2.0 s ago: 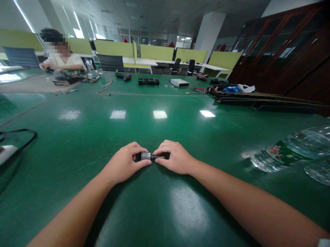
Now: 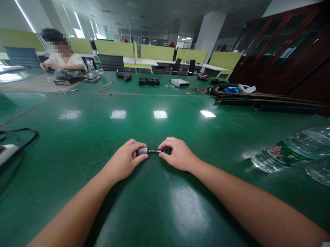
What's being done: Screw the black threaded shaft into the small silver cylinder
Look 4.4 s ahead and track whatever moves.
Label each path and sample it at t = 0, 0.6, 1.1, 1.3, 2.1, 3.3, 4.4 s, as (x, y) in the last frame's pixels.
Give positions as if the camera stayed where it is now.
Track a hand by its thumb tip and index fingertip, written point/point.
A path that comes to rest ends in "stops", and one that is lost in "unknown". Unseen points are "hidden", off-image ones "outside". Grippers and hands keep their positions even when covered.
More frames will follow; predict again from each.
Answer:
left hand: (148, 155)/(149, 148) (148, 155)/(148, 148) (150, 161)/(150, 153) (150, 157)/(151, 153) (150, 161)/(151, 155) (150, 161)/(151, 155) (147, 155)/(147, 150)
right hand: (161, 154)/(159, 152) (162, 153)/(160, 151) (157, 156)/(153, 150) (158, 156)/(153, 151) (156, 162)/(152, 157) (159, 160)/(156, 157) (164, 152)/(160, 150)

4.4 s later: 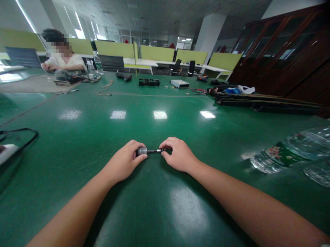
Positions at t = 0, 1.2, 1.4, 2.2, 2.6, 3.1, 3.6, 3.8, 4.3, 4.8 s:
small silver cylinder: (142, 151) (145, 153) (146, 155) (146, 157) (146, 157) (146, 156) (144, 154) (144, 154) (144, 153) (142, 151)
black threaded shaft: (160, 150) (159, 154) (159, 156) (160, 157) (160, 157) (160, 157) (159, 155) (159, 155) (160, 153) (162, 150)
left hand: (147, 155)/(147, 150) (149, 157)/(150, 152) (149, 160)/(150, 154) (149, 162)/(151, 155) (150, 162)/(151, 156) (150, 162)/(151, 156) (148, 159)/(149, 152) (148, 158)/(149, 152) (147, 157)/(148, 152) (147, 155)/(147, 150)
right hand: (164, 152)/(160, 151) (155, 158)/(152, 152) (156, 160)/(153, 156) (154, 162)/(151, 157) (155, 163)/(152, 158) (156, 161)/(155, 158) (158, 157)/(157, 156) (158, 157)/(157, 155) (159, 156)/(157, 154) (163, 149)/(161, 148)

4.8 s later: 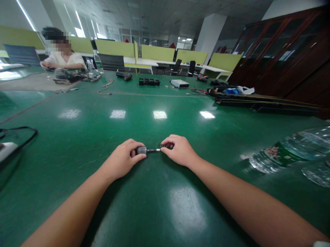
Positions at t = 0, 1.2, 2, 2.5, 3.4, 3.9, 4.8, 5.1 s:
right hand: (162, 149)/(161, 148) (157, 155)/(152, 148) (155, 159)/(151, 154) (156, 158)/(152, 155) (157, 158)/(157, 156) (161, 153)/(161, 151) (158, 157)/(152, 150) (157, 159)/(153, 154)

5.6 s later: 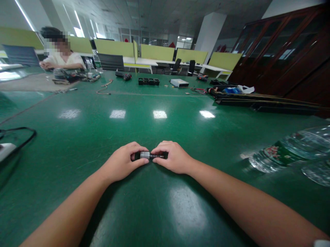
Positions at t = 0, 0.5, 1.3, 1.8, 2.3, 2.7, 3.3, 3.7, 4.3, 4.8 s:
black threaded shaft: (159, 156) (159, 156) (158, 155) (158, 153) (158, 154) (159, 153) (164, 148) (160, 151) (159, 152) (158, 155)
left hand: (148, 160)/(150, 155) (148, 159)/(150, 154) (147, 157)/(148, 153) (146, 156)/(148, 152) (146, 156)/(148, 152) (146, 155)/(147, 151) (145, 154)/(146, 150) (145, 154)/(146, 149) (145, 155)/(146, 150) (147, 159)/(148, 153)
right hand: (154, 161)/(151, 156) (153, 161)/(151, 157) (155, 159)/(156, 157) (157, 157)/(156, 156) (157, 157)/(157, 156) (159, 155)/(158, 153) (164, 150)/(164, 148) (162, 153)/(161, 152) (159, 155)/(159, 153) (156, 158)/(153, 155)

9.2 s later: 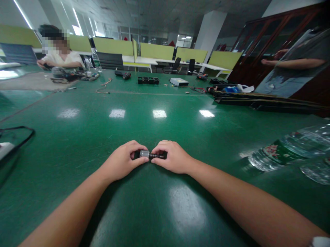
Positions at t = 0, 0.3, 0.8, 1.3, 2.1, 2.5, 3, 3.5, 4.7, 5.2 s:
black threaded shaft: (158, 156) (158, 156) (158, 156) (159, 156) (158, 156) (158, 156) (159, 156) (159, 155) (158, 149) (157, 151)
right hand: (153, 161)/(152, 157) (152, 161)/(153, 157) (153, 161)/(153, 157) (153, 161)/(153, 157) (153, 160)/(153, 157) (153, 161)/(153, 157) (153, 161)/(154, 157) (155, 159)/(156, 157) (158, 151)/(155, 146) (157, 153)/(154, 150)

